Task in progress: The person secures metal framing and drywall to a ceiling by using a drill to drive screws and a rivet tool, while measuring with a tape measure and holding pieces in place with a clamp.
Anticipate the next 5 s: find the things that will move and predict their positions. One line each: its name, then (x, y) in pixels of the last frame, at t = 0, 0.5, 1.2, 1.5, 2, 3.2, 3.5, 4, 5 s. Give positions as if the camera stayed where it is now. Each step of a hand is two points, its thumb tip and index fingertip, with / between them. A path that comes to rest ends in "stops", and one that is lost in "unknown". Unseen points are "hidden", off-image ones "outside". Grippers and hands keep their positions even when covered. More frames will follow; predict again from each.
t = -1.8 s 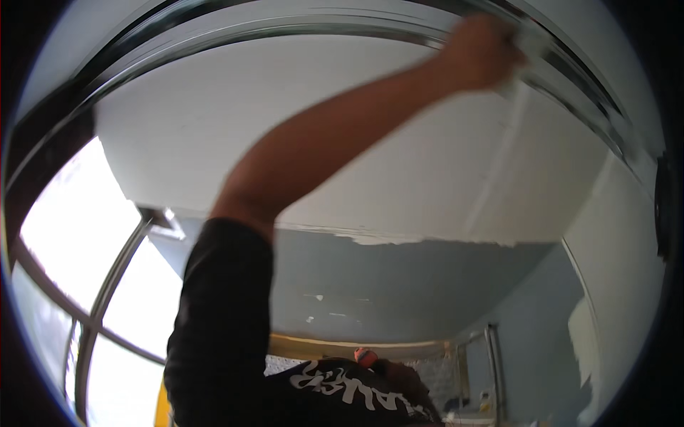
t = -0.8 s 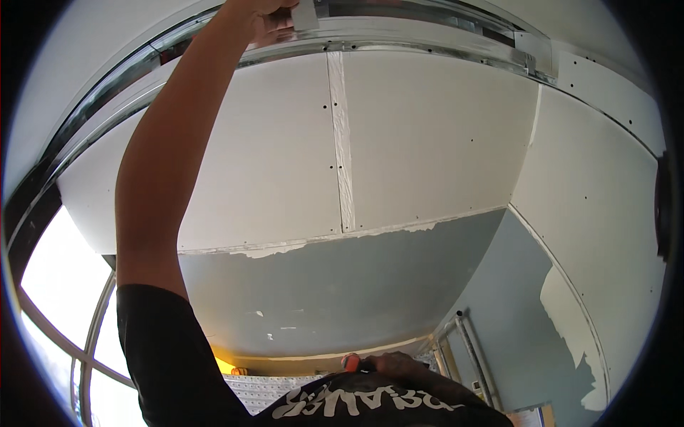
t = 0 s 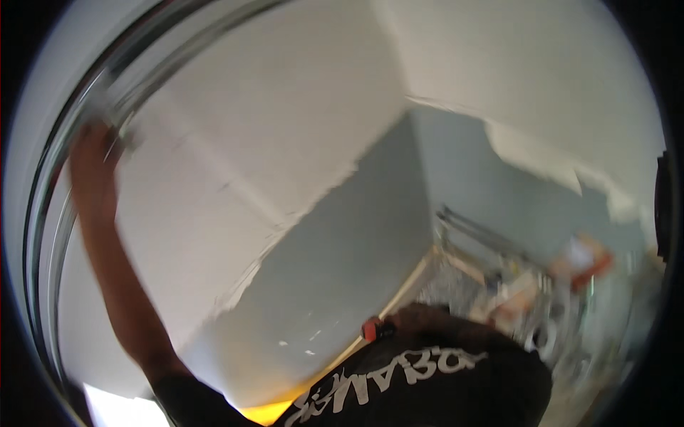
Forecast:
short metal channel piece: (105, 115) (330, 292) (344, 337) (322, 336) (326, 354) (378, 336) (342, 318) (312, 296) (338, 298)
red and black cordless drill: (375, 329) (430, 362) outside outside outside outside hidden hidden hidden
metal locking C-clamp: hidden hidden (520, 393) (520, 393) (520, 393) (449, 358) (361, 336) (326, 279) (339, 279)
left hand: (118, 139)/(119, 129) (331, 292)/(337, 281) (346, 338)/(348, 335) (326, 338)/(326, 335) (328, 355)/(328, 351) (386, 343)/(383, 336) (357, 327)/(354, 318) (326, 295)/(324, 294) (355, 300)/(344, 297)
right hand: (393, 332)/(390, 326) (417, 375)/(430, 367) outside outside (492, 413)/(494, 413) (448, 361)/(451, 357) (370, 329)/(372, 325) (328, 306)/(332, 300) (359, 300)/(349, 292)

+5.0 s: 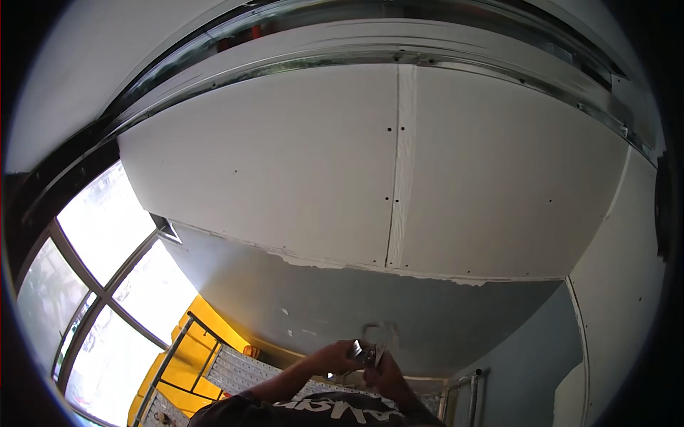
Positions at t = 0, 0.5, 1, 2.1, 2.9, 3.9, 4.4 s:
short metal channel piece: (358, 351) (292, 312) (257, 39) (310, 21) (306, 22) (300, 4) outside
metal locking C-clamp: (376, 344) (351, 327) (392, 22) outside outside outside outside
left hand: (364, 367)/(363, 355) (300, 322)/(297, 319) (250, 19)/(265, 34) (295, 2)/(302, 5) (292, 5)/(292, 4) (314, 13)/(291, 22) (321, 9)/(295, 15)
right hand: (367, 369)/(369, 356) (350, 339)/(356, 340) (463, 43)/(457, 17) (386, 19)/(405, 14) (322, 8)/(338, 0) (358, 16)/(367, 11) (361, 8)/(386, 15)

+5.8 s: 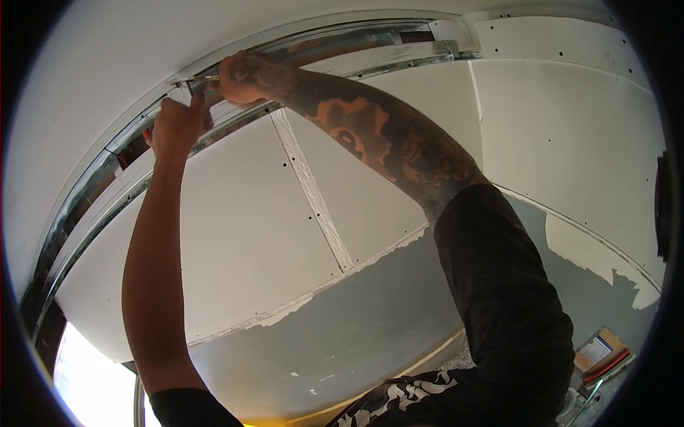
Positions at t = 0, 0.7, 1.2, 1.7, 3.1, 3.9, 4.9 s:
short metal channel piece: (181, 95) (179, 98) (173, 105) (174, 103) (181, 98) (178, 104) (183, 126)
metal locking C-clamp: (202, 81) (203, 84) (193, 91) (193, 87) (201, 88) stops
left hand: (193, 106)/(166, 123) (193, 100)/(167, 120) (186, 107)/(164, 124) (187, 106)/(168, 123) (189, 98)/(169, 114) (186, 102)/(167, 117) (175, 107)/(169, 124)
right hand: (214, 99)/(214, 87) (198, 100)/(227, 98) (196, 101)/(223, 100) (201, 105)/(225, 103) (200, 107)/(221, 106) (203, 99)/(240, 97) (203, 98)/(232, 94)

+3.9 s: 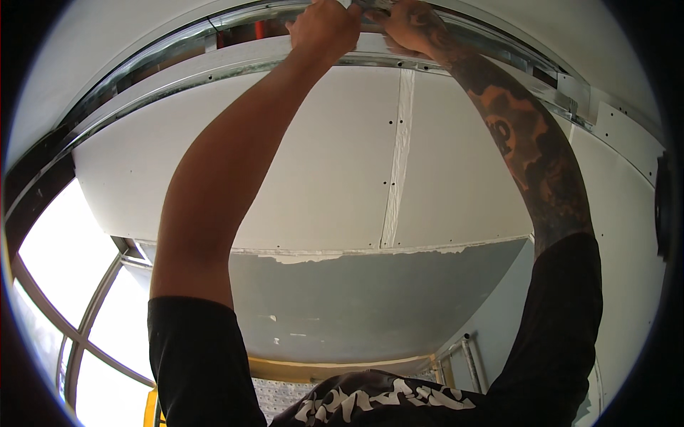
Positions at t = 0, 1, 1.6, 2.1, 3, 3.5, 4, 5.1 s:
short metal channel piece: (345, 4) (340, 27) (349, 27) (339, 32) hidden hidden hidden (344, 37)
red and black cordless drill: hidden hidden hidden hidden outside outside outside (576, 347)
metal locking C-clamp: (371, 7) (375, 5) hidden hidden hidden hidden hidden (409, 25)
left hand: (358, 7)/(324, 11) (344, 5)/(324, 18) (349, 4)/(334, 21) (344, 3)/(320, 14) (310, 340)/(313, 337) (350, 370)/(347, 365) (308, 349)/(304, 343) (323, 95)/(326, 91)
right hand: (371, 15)/(408, 35) (374, 14)/(401, 28) (390, 27)/(411, 25) (377, 12)/(407, 31) outside outside outside (540, 356)/(586, 325)

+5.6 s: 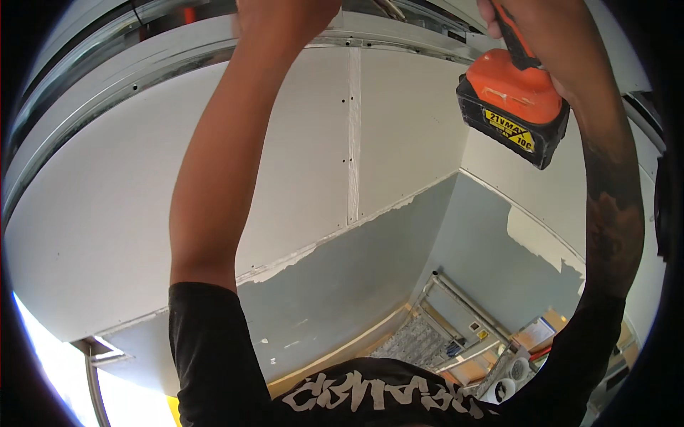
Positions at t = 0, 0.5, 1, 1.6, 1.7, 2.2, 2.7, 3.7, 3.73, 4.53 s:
short metal channel piece: (337, 18) (359, 3) (353, 2) (345, 1) outside outside outside outside outside outside
red and black cordless drill: (515, 69) (512, 66) (512, 67) (505, 64) (515, 64) (509, 68) (504, 64) (502, 75) stops
left hand: outside outside outside outside outside outside outside outside/(295, 1) outside/(295, 2) outside
right hand: outside outside outside outside outside outside outside stops

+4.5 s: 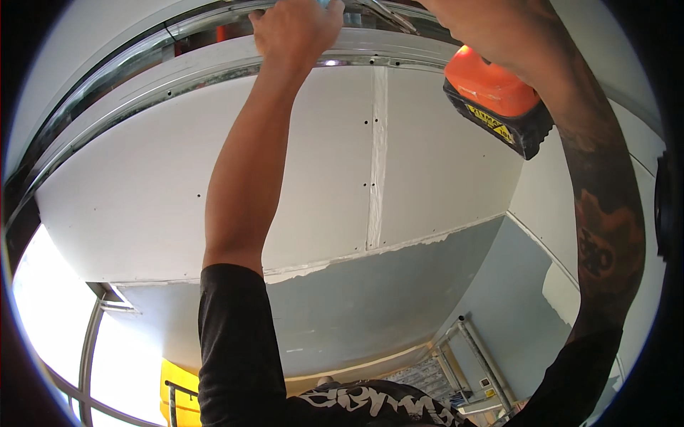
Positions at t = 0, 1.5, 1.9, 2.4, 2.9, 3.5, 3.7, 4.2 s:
short metal channel piece: (324, 3) outside (306, 1) hidden hidden hidden hidden hidden
red and black cordless drill: (494, 89) (459, 88) (589, 173) outside outside outside stops
left hand: (335, 3)/(304, 16) (333, 7)/(308, 22) (344, 11)/(304, 31) (351, 347)/(351, 341) (330, 359)/(331, 357) (338, 400)/(340, 393) (355, 388)/(354, 380) (471, 420)/(470, 415)
right hand: outside outside (576, 185)/(569, 168) outside outside outside outside outside

